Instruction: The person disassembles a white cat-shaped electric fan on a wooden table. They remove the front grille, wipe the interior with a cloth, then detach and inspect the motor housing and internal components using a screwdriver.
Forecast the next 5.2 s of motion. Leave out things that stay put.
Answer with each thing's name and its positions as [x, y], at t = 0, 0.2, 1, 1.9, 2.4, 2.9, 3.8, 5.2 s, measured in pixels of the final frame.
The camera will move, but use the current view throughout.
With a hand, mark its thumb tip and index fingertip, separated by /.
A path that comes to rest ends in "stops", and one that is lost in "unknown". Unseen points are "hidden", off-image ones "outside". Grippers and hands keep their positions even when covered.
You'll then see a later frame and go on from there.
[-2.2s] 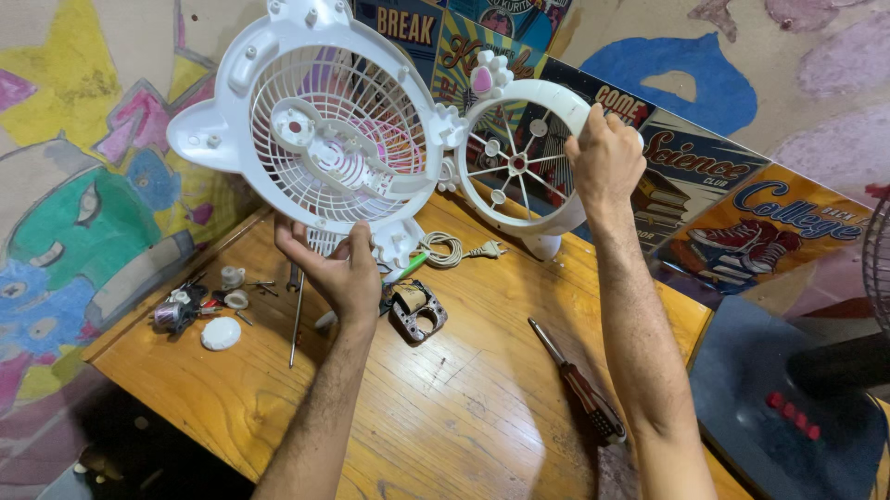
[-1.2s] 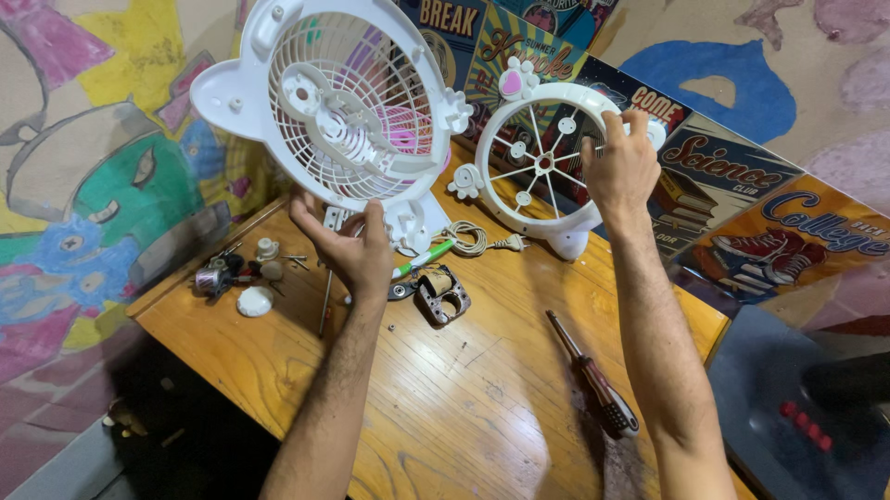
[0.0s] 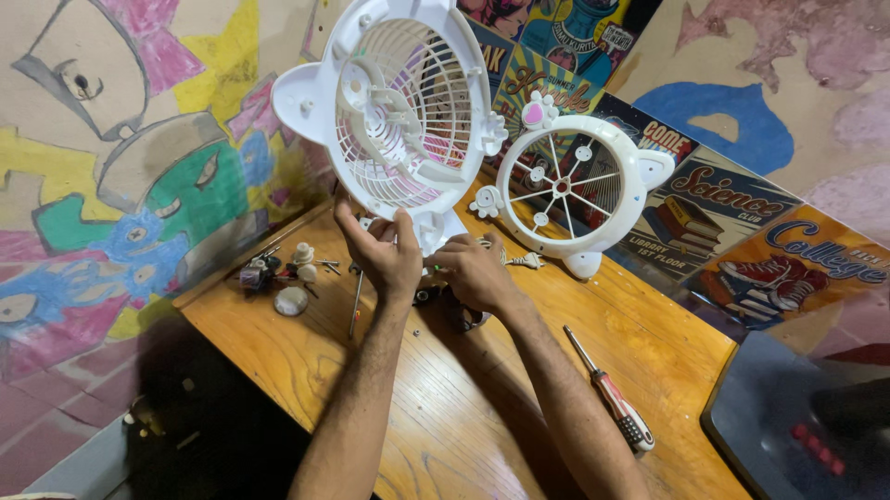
white cat-eared fan housing with domed grille: [400, 108] [393, 102] [497, 155] [519, 162] [521, 166] [526, 176] [534, 188] [526, 177]
green and white toothbrush: [431, 269] [436, 271] [524, 227] [523, 238] [536, 209] [557, 204] [565, 201] [518, 230]
left hand: [398, 213]/[351, 187] [394, 215]/[338, 187] [427, 230]/[413, 189] [438, 232]/[427, 190] [440, 230]/[427, 187] [440, 229]/[433, 178] [449, 237]/[435, 190] [441, 237]/[430, 191]
right hand: [436, 279]/[427, 270] [460, 274]/[450, 257] [521, 239]/[528, 224] [523, 245]/[529, 238] [531, 224]/[536, 206] [553, 215]/[561, 208] [561, 218]/[569, 210] [515, 240]/[523, 231]

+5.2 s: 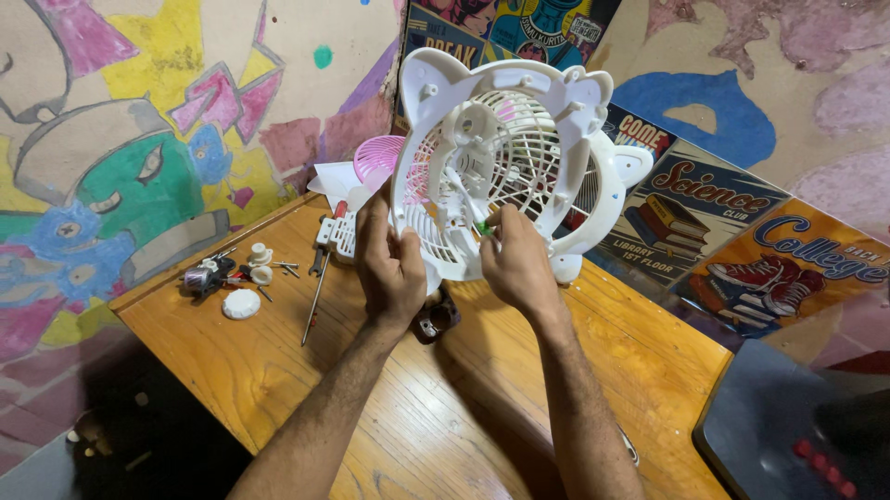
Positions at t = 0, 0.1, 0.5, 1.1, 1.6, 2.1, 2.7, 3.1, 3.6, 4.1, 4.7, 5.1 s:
white cat-eared fan housing with domed grille: [491, 169] [482, 159] [477, 153] [482, 161] [474, 164] [454, 148] [423, 131] [424, 131] [419, 126] [406, 113] [412, 114] [417, 121]
green and white toothbrush: [480, 224] [479, 231] [484, 237] [489, 250] [484, 258] [496, 255] [490, 248] [496, 247] [478, 244] [465, 259] [472, 264] [430, 261]
left hand: [404, 235]/[390, 187] [398, 229]/[381, 182] [391, 227]/[378, 179] [392, 228]/[383, 178] [395, 225]/[396, 180] [372, 215]/[363, 171] [355, 211]/[335, 167] [355, 208]/[336, 164] [353, 213]/[325, 169] [352, 207]/[312, 173] [364, 208]/[325, 175] [355, 208]/[328, 176]
right hand: [485, 237]/[494, 228] [487, 244]/[495, 236] [486, 246]/[493, 232] [486, 260]/[494, 248] [481, 263]/[490, 257] [494, 262]/[501, 251] [498, 258]/[501, 243] [498, 256]/[498, 243] [487, 260]/[486, 244] [471, 270]/[467, 250] [482, 278]/[483, 262] [440, 278]/[442, 254]

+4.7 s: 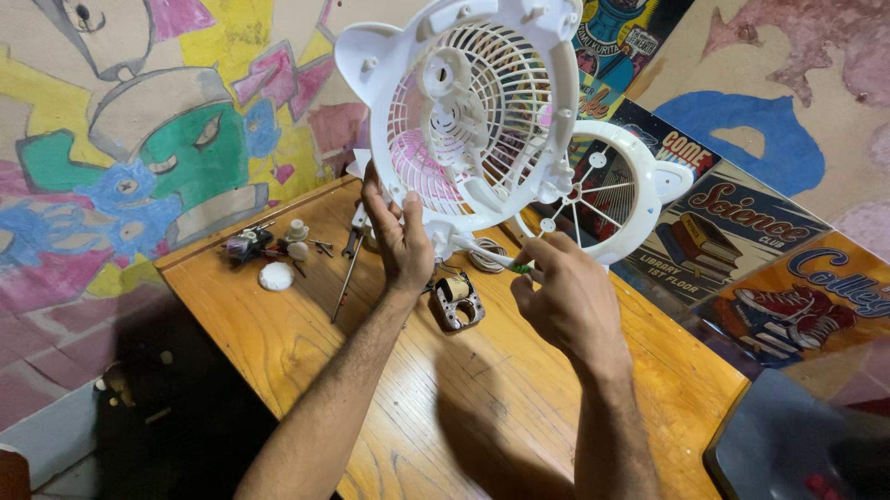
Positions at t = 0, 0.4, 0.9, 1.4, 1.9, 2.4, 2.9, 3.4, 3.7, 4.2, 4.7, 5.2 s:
white cat-eared fan housing with domed grille: [470, 111] [474, 119] [510, 163] [527, 205] [520, 197] [529, 206] [518, 178] [524, 179] [533, 189] [528, 176] [519, 163] [530, 166]
green and white toothbrush: [512, 264] [472, 257] [541, 217] [646, 209] [657, 218] [567, 237] [549, 259] [563, 246] [552, 255] [551, 258] [552, 271] [522, 262]
left hand: [411, 198]/[378, 162] [403, 196]/[380, 163] [425, 195]/[419, 166] [445, 208]/[443, 175] [433, 205]/[429, 171] [444, 212]/[440, 174] [431, 203]/[424, 166] [437, 205]/[428, 162] [448, 210]/[440, 168] [438, 207]/[430, 166] [433, 210]/[421, 167] [438, 212]/[429, 171]
right hand: [520, 280]/[523, 264] [480, 274]/[484, 251] [539, 233]/[543, 211] [636, 223]/[644, 208] [648, 230]/[656, 220] [564, 243]/[569, 234] [546, 269]/[548, 260] [560, 261]/[560, 247] [553, 263]/[553, 255] [544, 263]/[547, 254] [549, 276]/[550, 267] [523, 273]/[521, 270]

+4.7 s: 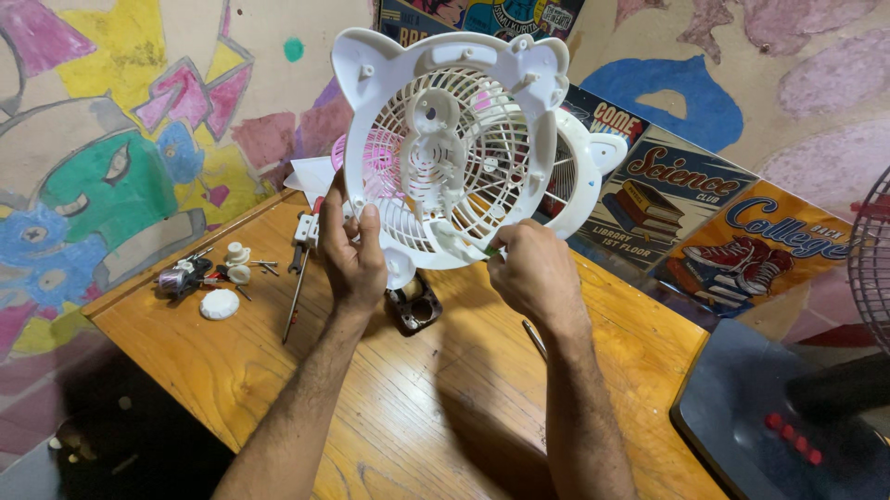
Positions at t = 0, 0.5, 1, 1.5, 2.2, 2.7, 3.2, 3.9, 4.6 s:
white cat-eared fan housing with domed grille: [448, 150] [457, 152] [427, 139] [397, 125] [410, 143] [456, 177] [481, 209] [697, 344] [860, 469]
green and white toothbrush: [492, 254] [467, 251] [497, 255] [521, 243] [489, 293] [493, 313] [493, 322] [478, 302] [478, 302]
left hand: [368, 210]/[348, 168] [372, 211]/[354, 170] [354, 204]/[331, 167] [332, 197]/[299, 167] [347, 209]/[311, 173] [388, 230]/[362, 189] [411, 264]/[383, 228] [643, 457]/[568, 386] outside
right hand: [497, 258]/[498, 249] [473, 259]/[471, 257] [504, 268]/[504, 259] [529, 258]/[529, 241] [491, 317]/[490, 303] [498, 335]/[492, 326] [508, 358]/[503, 342] outside outside

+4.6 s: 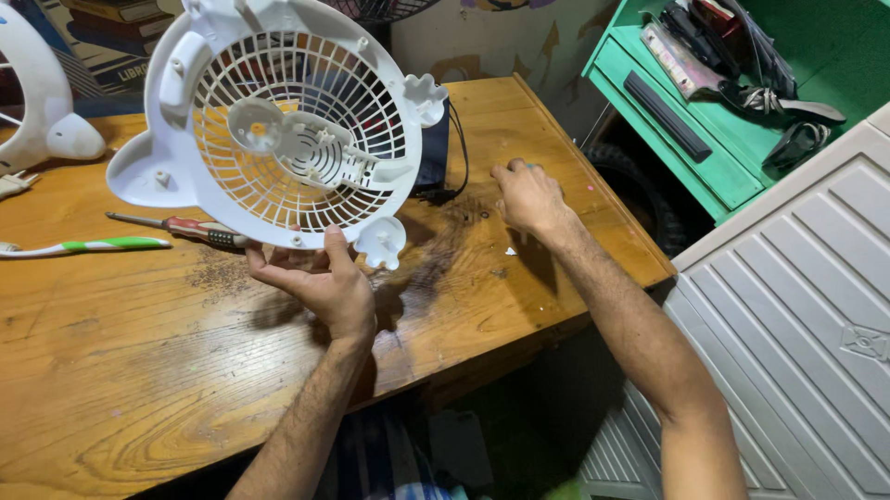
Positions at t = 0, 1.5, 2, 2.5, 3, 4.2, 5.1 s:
white cat-eared fan housing with domed grille: [285, 128] [209, 149] [39, 175] outside outside outside outside
teal cloth: hidden [318, 186] [132, 153] [141, 251] [98, 167] outside outside
left hand: [333, 232]/[255, 235] [265, 249]/[177, 250] [117, 269]/[7, 276] outside outside outside outside
right hand: [503, 203]/[497, 174] [308, 175]/[292, 153] [46, 122]/[18, 91] [104, 261]/[74, 245] [37, 154]/[30, 132] outside outside

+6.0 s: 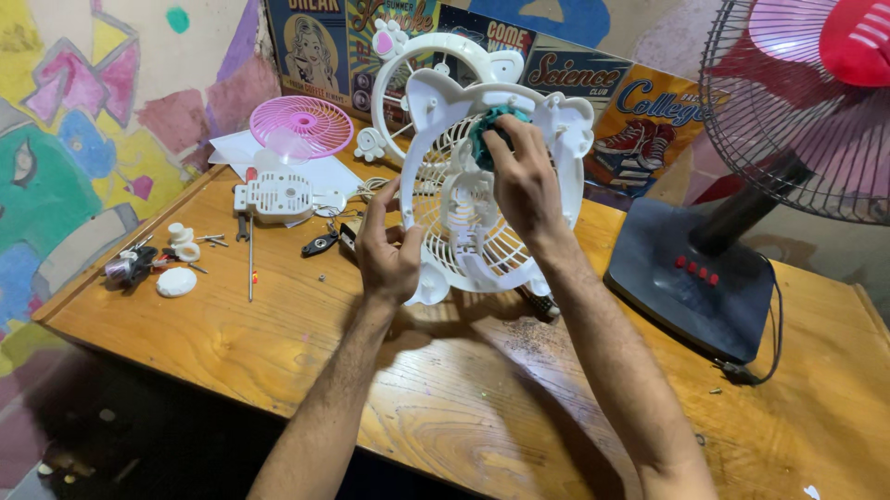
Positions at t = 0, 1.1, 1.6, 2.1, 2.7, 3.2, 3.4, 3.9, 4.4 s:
white cat-eared fan housing with domed grille: [487, 187] [472, 162] [436, 147] [371, 133] [395, 144] [451, 176] [463, 193] [460, 207] [459, 211]
teal cloth: [492, 132] [467, 217] [464, 221] [481, 265] [487, 267] [531, 270] [540, 278] [546, 281] [565, 263]
left hand: [413, 225]/[398, 178] [397, 220]/[380, 177] [375, 219]/[346, 174] [333, 208]/[285, 175] [349, 210]/[307, 172] [393, 220]/[368, 188] [402, 227]/[379, 197] [406, 230]/[386, 205] [408, 227]/[386, 209]
right hand: [500, 155]/[490, 136] [473, 235]/[472, 220] [496, 243]/[481, 234] [494, 244]/[506, 236] [497, 265]/[506, 253] [534, 260]/[552, 252] [539, 253]/[552, 252] [543, 255]/[559, 255] [572, 252]/[577, 241]

